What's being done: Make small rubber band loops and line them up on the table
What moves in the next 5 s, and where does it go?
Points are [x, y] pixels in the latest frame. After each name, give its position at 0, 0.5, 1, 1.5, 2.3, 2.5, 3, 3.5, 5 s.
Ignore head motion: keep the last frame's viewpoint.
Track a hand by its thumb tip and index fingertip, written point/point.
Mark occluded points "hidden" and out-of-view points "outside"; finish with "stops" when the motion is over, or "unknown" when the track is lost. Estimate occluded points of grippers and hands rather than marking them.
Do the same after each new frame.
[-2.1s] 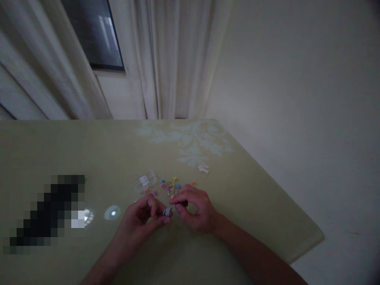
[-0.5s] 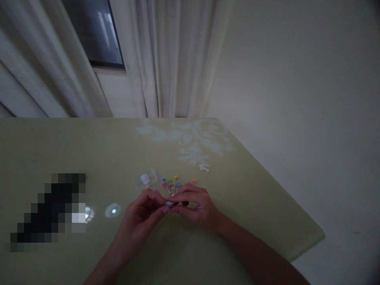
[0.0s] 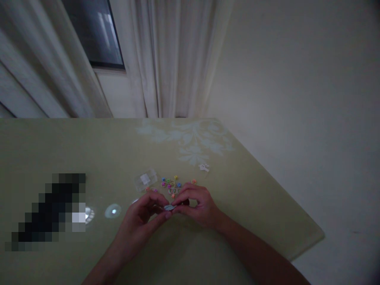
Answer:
light blue rubber band bundle: [169, 207] [170, 208] [170, 202] [169, 208] [170, 206] [170, 205] [171, 207] [172, 210] [173, 215]
left hand: [171, 211]/[166, 207] [172, 212]/[173, 205] [168, 206]/[168, 199] [173, 212]/[172, 201] [172, 210]/[173, 201] [172, 210]/[171, 201] [172, 211]/[175, 201] [170, 211]/[177, 201] [176, 221]/[175, 213]
right hand: [172, 213]/[173, 207] [172, 211]/[175, 207] [170, 211]/[172, 202] [174, 208]/[170, 204] [172, 204]/[168, 203] [171, 203]/[168, 202] [171, 207]/[169, 206] [170, 211]/[169, 209] [171, 219]/[173, 216]

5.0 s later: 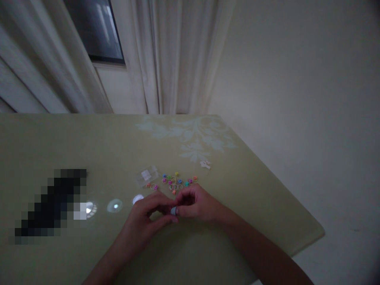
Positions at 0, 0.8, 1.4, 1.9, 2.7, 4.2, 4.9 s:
light blue rubber band bundle: [174, 211] [172, 226] stops
left hand: [177, 217]/[176, 209] [165, 216]/[166, 216] [163, 229]/[167, 230] [165, 233]/[172, 226] [172, 218]/[175, 217] [167, 196]/[163, 195] [166, 198]/[167, 197]
right hand: [172, 215]/[174, 212] [175, 228]/[173, 224] [171, 227]/[170, 228] [178, 197]/[176, 197] [176, 188]/[177, 187] [185, 191]/[186, 189] [186, 197]/[187, 196]

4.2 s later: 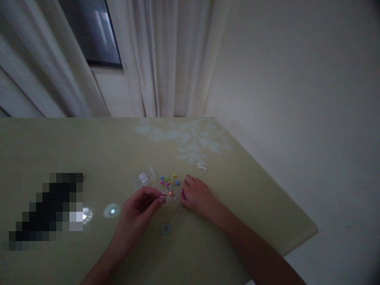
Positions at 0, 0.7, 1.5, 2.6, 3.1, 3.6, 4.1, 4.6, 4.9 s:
pink rubber band bundle: [162, 198] [163, 201] [168, 205] [165, 200] [169, 200] [171, 202] [167, 201] [140, 184] [136, 182]
left hand: [164, 198]/[160, 197] [163, 199]/[164, 199] [169, 204]/[170, 201] [166, 200]/[163, 202] [168, 202]/[170, 196] [174, 205]/[175, 195] [171, 201]/[170, 194] [145, 184]/[139, 179] [141, 182]/[135, 177]
right hand: [182, 193]/[183, 191] [183, 199]/[184, 198] [169, 206]/[172, 206] [179, 193]/[181, 191] [167, 208]/[166, 205] [173, 204]/[170, 204] [175, 203]/[172, 199] [175, 215]/[175, 208] [165, 203]/[166, 198]

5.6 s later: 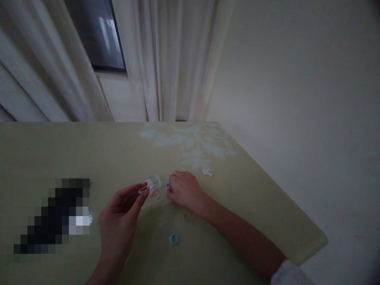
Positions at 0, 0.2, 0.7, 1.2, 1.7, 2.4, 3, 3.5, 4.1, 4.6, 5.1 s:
pink rubber band bundle: [144, 189] [147, 190] [147, 191] [151, 197] [169, 204] [170, 205] [170, 203] [169, 209] [182, 231] [181, 240] [183, 239]
left hand: [150, 190]/[142, 185] [149, 193]/[143, 186] [149, 195]/[145, 187] [152, 196]/[153, 188] [168, 203]/[172, 195] [169, 209]/[174, 201] [170, 207]/[170, 198] [170, 209]/[168, 194] [166, 234]/[174, 215] [170, 238]/[179, 241] [173, 211]/[178, 212]
right hand: [167, 188]/[170, 187] [159, 192]/[163, 190] [155, 196]/[157, 195] [163, 203]/[163, 199] [172, 198]/[177, 198] [173, 203]/[172, 201] [173, 203]/[173, 200] [173, 211]/[171, 205] [189, 229]/[184, 228] [188, 237]/[182, 232] [193, 197]/[190, 199]

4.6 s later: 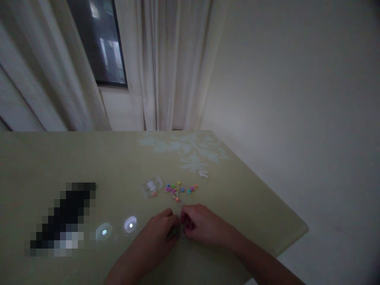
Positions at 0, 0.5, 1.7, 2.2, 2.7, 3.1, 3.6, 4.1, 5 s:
purple rubber band bundle: hidden hidden hidden [181, 213] [181, 210] [183, 211] [172, 206] [174, 212] [178, 211]
left hand: [173, 233]/[180, 236] [174, 209]/[178, 210] [174, 207]/[175, 216] [182, 212]/[182, 215] [180, 214]/[182, 208] [180, 215]/[185, 216] [172, 203]/[170, 205] [176, 210]/[175, 212] [178, 211]/[180, 208]
right hand: [189, 232]/[183, 227] [192, 197]/[189, 198] [187, 218]/[188, 213] [186, 215]/[188, 212] [182, 219]/[185, 215] [185, 209]/[187, 213] [188, 228]/[186, 223] [188, 218]/[189, 215] [193, 194]/[192, 193]

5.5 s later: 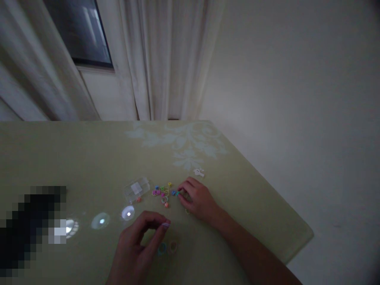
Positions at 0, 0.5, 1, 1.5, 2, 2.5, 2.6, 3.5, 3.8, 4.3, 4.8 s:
purple rubber band bundle: [166, 224] [167, 226] [166, 224] [170, 226] [169, 225] [167, 224] [168, 225] [167, 228] [172, 235] [159, 215] [163, 217]
left hand: [165, 223]/[165, 226] [166, 222]/[166, 227] [164, 222]/[164, 224] [167, 222]/[168, 226] [167, 222]/[169, 225] [166, 223]/[168, 221] [166, 223]/[169, 218] [168, 225]/[166, 229] [172, 231]/[170, 239] [161, 216]/[160, 217] [166, 219]/[165, 215]
right hand: [180, 196]/[177, 193] [176, 193]/[174, 190] [176, 195]/[176, 194] [179, 200]/[179, 197] [179, 200]/[179, 200] [177, 214]/[181, 216] [175, 220]/[179, 221] [186, 195]/[185, 192] [182, 196]/[179, 190] [176, 201]/[175, 196] [167, 219]/[167, 217]

